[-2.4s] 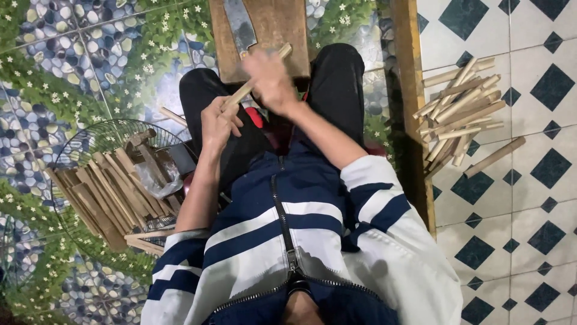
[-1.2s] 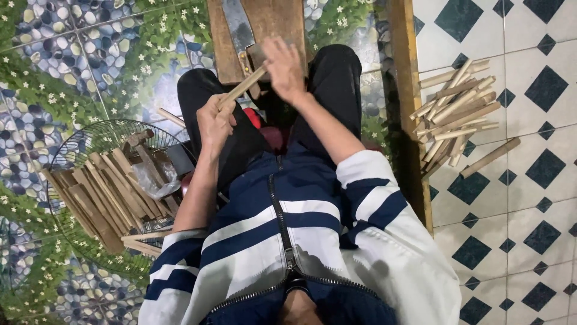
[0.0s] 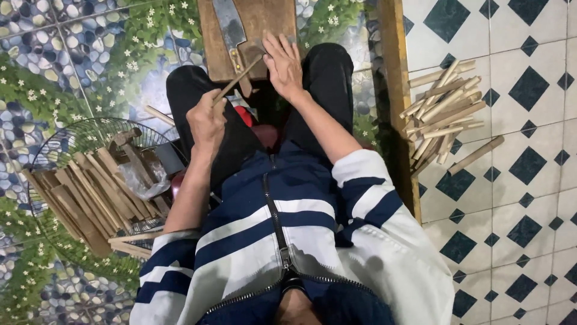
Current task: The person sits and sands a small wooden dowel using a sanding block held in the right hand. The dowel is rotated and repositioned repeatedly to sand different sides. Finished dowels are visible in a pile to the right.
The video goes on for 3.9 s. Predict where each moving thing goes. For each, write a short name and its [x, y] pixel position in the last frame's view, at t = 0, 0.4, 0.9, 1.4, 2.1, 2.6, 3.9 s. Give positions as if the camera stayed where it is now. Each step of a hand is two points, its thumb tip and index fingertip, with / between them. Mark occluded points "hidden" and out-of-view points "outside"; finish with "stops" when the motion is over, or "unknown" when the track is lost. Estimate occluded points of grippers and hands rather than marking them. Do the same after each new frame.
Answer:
flat wooden stick: [241, 75] [242, 79] [243, 81] [244, 86] [243, 83] [245, 87] [247, 89]
gray sandpaper piece: [273, 43] [241, 64] [229, 90] [239, 85] [225, 90] [247, 66] [215, 94]
left hand: [222, 100]/[220, 90] [221, 105]/[220, 94] [217, 89]/[229, 89] [220, 98]/[233, 89] [225, 99]/[215, 115] [224, 101]/[231, 95] [232, 116]/[222, 114]
right hand: [265, 56]/[263, 37] [242, 80]/[236, 80] [241, 101]/[229, 76] [243, 90]/[233, 70] [229, 96]/[230, 101] [241, 86]/[234, 67] [230, 112]/[205, 93]

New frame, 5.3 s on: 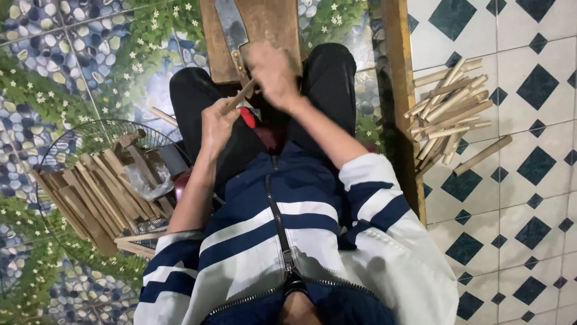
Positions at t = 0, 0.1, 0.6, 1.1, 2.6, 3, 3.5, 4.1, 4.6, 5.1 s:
flat wooden stick: [252, 85] [251, 83] [253, 84] [255, 88] [262, 90] [258, 105] [257, 97] [255, 94] stops
gray sandpaper piece: [254, 55] [219, 93] [234, 83] [244, 79] [267, 72] [284, 70] [279, 55] [265, 46] [256, 52] [260, 53]
left hand: [236, 111]/[240, 104] [239, 110]/[235, 111] [238, 111]/[237, 100] [238, 110]/[238, 102] [260, 114]/[264, 110] [252, 110]/[256, 116] [249, 109]/[259, 102] [244, 110]/[252, 102] [243, 108]/[249, 103] [250, 102]/[253, 96]
right hand: [255, 65]/[246, 64] [231, 103]/[218, 87] [241, 95]/[231, 75] [245, 89]/[239, 78] [251, 62]/[272, 63] [251, 109]/[240, 91] [277, 74]/[276, 53] [264, 60]/[260, 41] [263, 64]/[259, 47] [264, 75]/[256, 58]

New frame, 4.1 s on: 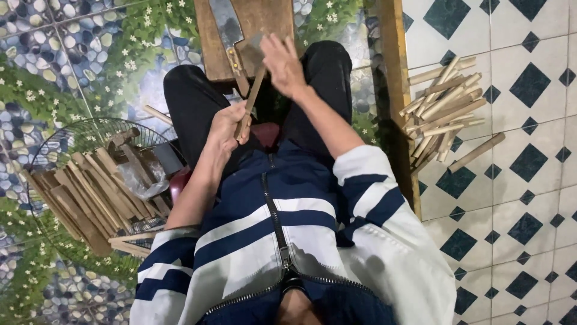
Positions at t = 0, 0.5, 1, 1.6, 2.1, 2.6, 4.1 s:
flat wooden stick: [254, 93] [252, 92] [254, 92] [302, 72] [273, 86] [255, 101] [247, 93]
gray sandpaper piece: [264, 44] [256, 51] [260, 52] [323, 28] [281, 42] [265, 41] [232, 104]
left hand: [244, 109]/[251, 101] [243, 107]/[249, 102] [249, 100]/[253, 95] [287, 79]/[295, 91] [263, 93]/[271, 93] [242, 111]/[252, 113] [233, 114]/[238, 106]
right hand: [263, 58]/[259, 39] [263, 62]/[258, 45] [264, 74]/[255, 56] [329, 41]/[327, 30] [287, 57]/[279, 41] [276, 56]/[269, 39] [251, 110]/[234, 107]

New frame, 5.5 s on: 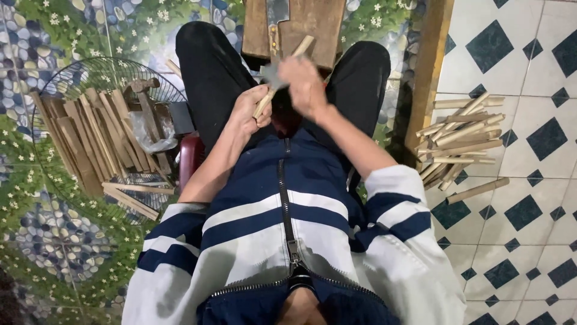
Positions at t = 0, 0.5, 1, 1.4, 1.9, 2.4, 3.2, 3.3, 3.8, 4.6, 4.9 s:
gray sandpaper piece: [275, 75] [288, 47] [296, 31] [286, 45] [279, 54] [277, 66] [287, 39] [256, 77] [271, 57] [266, 72] [253, 93]
left hand: [265, 88]/[272, 87] [269, 87]/[278, 84] [269, 87]/[277, 90] [267, 87]/[277, 83] [272, 85]/[281, 86] [271, 85]/[280, 86] [269, 87]/[280, 84] [266, 88]/[267, 100] [266, 87]/[277, 78] [270, 89]/[269, 93] [265, 94]/[261, 100]
right hand: [289, 79]/[278, 70] [299, 57]/[294, 44] [312, 43]/[303, 39] [292, 56]/[289, 40] [297, 59]/[287, 66] [287, 78]/[292, 75] [295, 52]/[290, 44] [267, 84]/[258, 73] [281, 64]/[275, 55] [280, 77]/[270, 74] [268, 90]/[263, 91]

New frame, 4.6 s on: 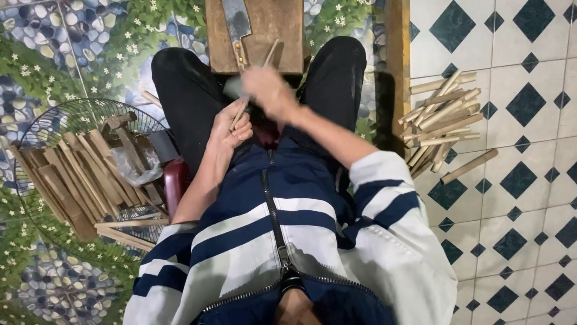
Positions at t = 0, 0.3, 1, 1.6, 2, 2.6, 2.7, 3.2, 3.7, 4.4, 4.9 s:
gray sandpaper piece: [237, 88] [227, 111] [228, 112] [245, 72] [236, 102] [256, 61] [262, 50] [266, 38] [263, 45] [232, 109] [237, 95]
left hand: [245, 103]/[244, 107] [242, 108]/[238, 115] [238, 109]/[245, 100] [242, 103]/[252, 99] [242, 104]/[245, 110] [244, 104]/[247, 108] [244, 103]/[248, 106] [240, 102]/[250, 98] [241, 103]/[250, 97] [245, 104]/[257, 98] [246, 109]/[251, 107]
right hand: [251, 90]/[241, 89] [242, 105]/[237, 107] [247, 115]/[230, 104] [255, 73]/[252, 78] [253, 104]/[243, 100] [268, 66]/[259, 59] [269, 60]/[262, 49] [271, 49]/[271, 35] [267, 57]/[265, 43] [248, 112]/[242, 111] [248, 101]/[237, 87]

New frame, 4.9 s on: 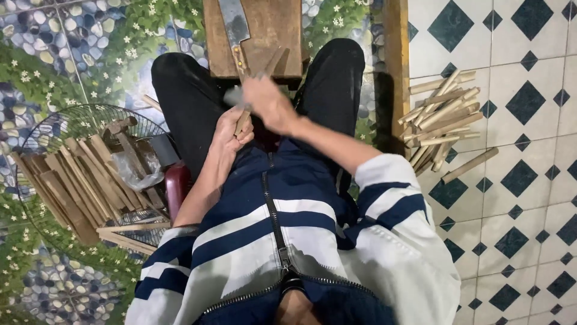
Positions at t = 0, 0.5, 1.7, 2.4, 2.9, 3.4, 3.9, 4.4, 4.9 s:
gray sandpaper piece: [237, 97] [236, 94] [240, 82] [254, 54] [248, 52] [246, 58] [252, 54] [262, 41] [257, 48]
left hand: [246, 110]/[251, 109] [241, 106]/[251, 104] [246, 104]/[255, 103] [242, 103]/[249, 104] [235, 100]/[254, 101] [235, 100]/[254, 103] [240, 103]/[253, 102] [242, 105]/[254, 103] [239, 101]/[250, 103]
right hand: [247, 103]/[237, 89] [249, 99]/[241, 87] [253, 81]/[250, 90] [268, 57]/[264, 66] [258, 58]/[253, 47] [250, 76]/[244, 62] [266, 53]/[267, 71] [281, 50]/[268, 49] [262, 60]/[259, 44]

